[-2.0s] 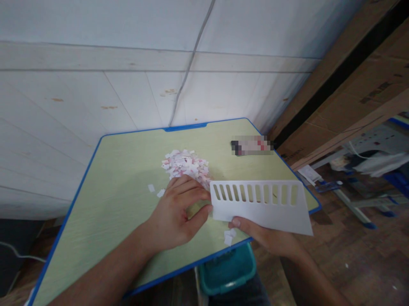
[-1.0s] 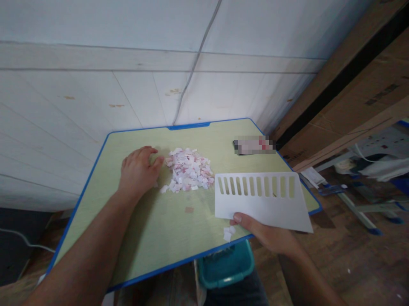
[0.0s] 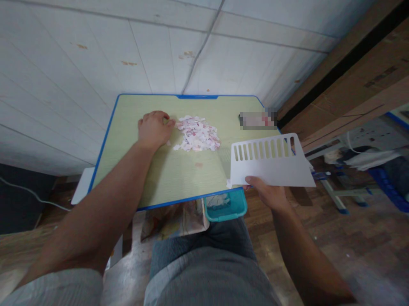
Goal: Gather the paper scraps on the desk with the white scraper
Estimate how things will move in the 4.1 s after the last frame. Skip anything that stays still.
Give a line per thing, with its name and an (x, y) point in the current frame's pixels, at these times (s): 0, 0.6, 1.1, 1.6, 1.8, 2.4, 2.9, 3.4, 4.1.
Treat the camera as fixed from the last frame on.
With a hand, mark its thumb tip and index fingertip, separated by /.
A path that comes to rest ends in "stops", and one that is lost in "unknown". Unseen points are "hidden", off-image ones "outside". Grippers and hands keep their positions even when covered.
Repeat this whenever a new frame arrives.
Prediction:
white slotted plastic scraper: (270, 162) (268, 161) (261, 158) (236, 160) (229, 167) (233, 165) (250, 154) (261, 153) (274, 166)
left hand: (171, 120)/(169, 119) (173, 116)/(166, 118) (172, 115)/(166, 125) (170, 112)/(162, 132) (170, 114)/(160, 128) (175, 118)/(173, 127) (176, 121)/(177, 115) (173, 119)/(173, 118) (173, 120)/(173, 118)
right hand: (244, 176)/(248, 187) (240, 173)/(248, 185) (236, 171)/(240, 181) (212, 178)/(218, 190) (205, 185)/(212, 199) (208, 185)/(220, 200) (236, 160)/(245, 171) (250, 156)/(256, 164) (252, 172)/(259, 172)

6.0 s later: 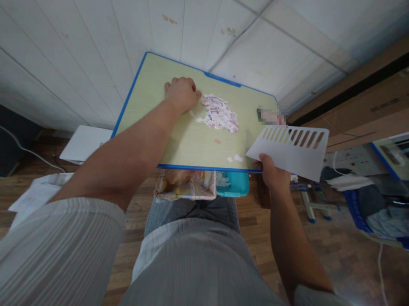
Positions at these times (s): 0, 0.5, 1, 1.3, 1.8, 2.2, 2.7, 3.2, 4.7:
white slotted plastic scraper: (291, 150) (268, 141) (248, 147) (257, 148) (255, 148) (258, 149) (254, 148) (249, 149) (263, 134)
left hand: (197, 94)/(195, 92) (197, 94)/(197, 93) (196, 94)/(195, 93) (197, 94)/(196, 93) (197, 94)/(197, 93) (205, 94)/(201, 91) (198, 94)/(197, 93) (207, 95)/(202, 90) (199, 96)/(199, 93)
right hand: (259, 153)/(262, 163) (237, 155)/(237, 162) (218, 158)/(223, 175) (224, 155)/(228, 174) (226, 156)/(229, 175) (229, 155)/(230, 173) (226, 156)/(232, 175) (223, 161)/(230, 177) (261, 142)/(262, 154)

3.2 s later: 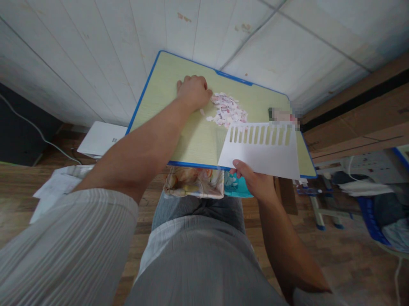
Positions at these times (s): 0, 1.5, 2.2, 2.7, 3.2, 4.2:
white slotted plastic scraper: (261, 149) (277, 134) (286, 143) (280, 144) (278, 146) (288, 146)
small cluster of white paper scraps: (243, 158) (243, 158) (243, 159) (237, 162) (241, 172) (247, 164)
left hand: (219, 93)/(213, 88) (210, 94)/(210, 91) (209, 93)/(207, 90) (208, 93)/(207, 91) (214, 93)/(208, 90) (209, 93)/(206, 91)
right hand: (233, 160)/(239, 176) (274, 142)/(274, 155) (265, 154)/(271, 155) (261, 159)/(266, 164) (260, 161)/(265, 168) (268, 161)/(275, 160)

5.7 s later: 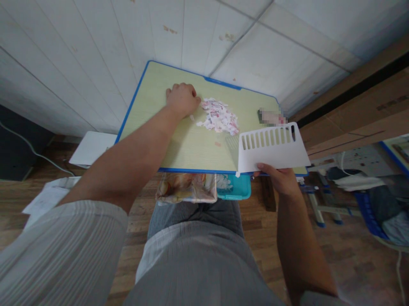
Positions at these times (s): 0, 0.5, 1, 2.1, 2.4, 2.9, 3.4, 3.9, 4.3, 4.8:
white slotted plastic scraper: (272, 149) (275, 147) (280, 140) (252, 127) (249, 132) (243, 142) (239, 144) (244, 142) (272, 129) (246, 101)
left hand: (197, 97)/(193, 99) (196, 99)/(193, 97) (190, 99)/(191, 93) (170, 105)/(171, 106) (169, 105)/(170, 105) (172, 108)/(173, 108) (173, 108)/(175, 109) (171, 110)/(171, 109) (167, 102)/(171, 102) (184, 94)/(189, 92)
right hand: (255, 164)/(259, 170) (257, 162)/(261, 168) (259, 151)/(259, 157) (238, 143)/(238, 154) (235, 149)/(237, 161) (229, 159)/(231, 169) (229, 163)/(229, 167) (233, 163)/(231, 171) (252, 140)/(248, 145) (236, 119)/(238, 130)

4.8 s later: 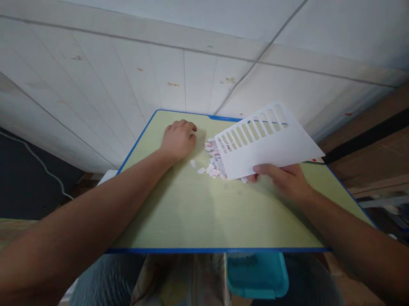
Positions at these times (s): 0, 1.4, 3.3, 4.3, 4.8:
white slotted plastic scraper: (262, 143) (235, 171) hidden (269, 141) (262, 153)
right hand: (250, 166)/(255, 179) (228, 208)/(240, 224) unknown

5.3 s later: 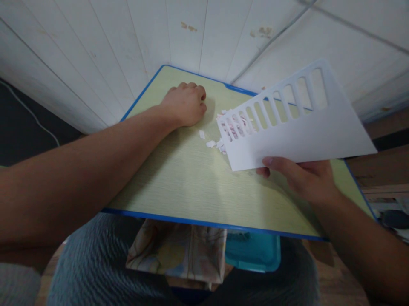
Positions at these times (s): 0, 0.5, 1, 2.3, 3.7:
white slotted plastic scraper: (293, 122) (279, 135) (274, 150) (297, 117) (316, 112)
right hand: (257, 159)/(265, 170) (250, 176)/(255, 192) (247, 205)/(248, 220) (262, 155)/(273, 168) (278, 152)/(289, 163)

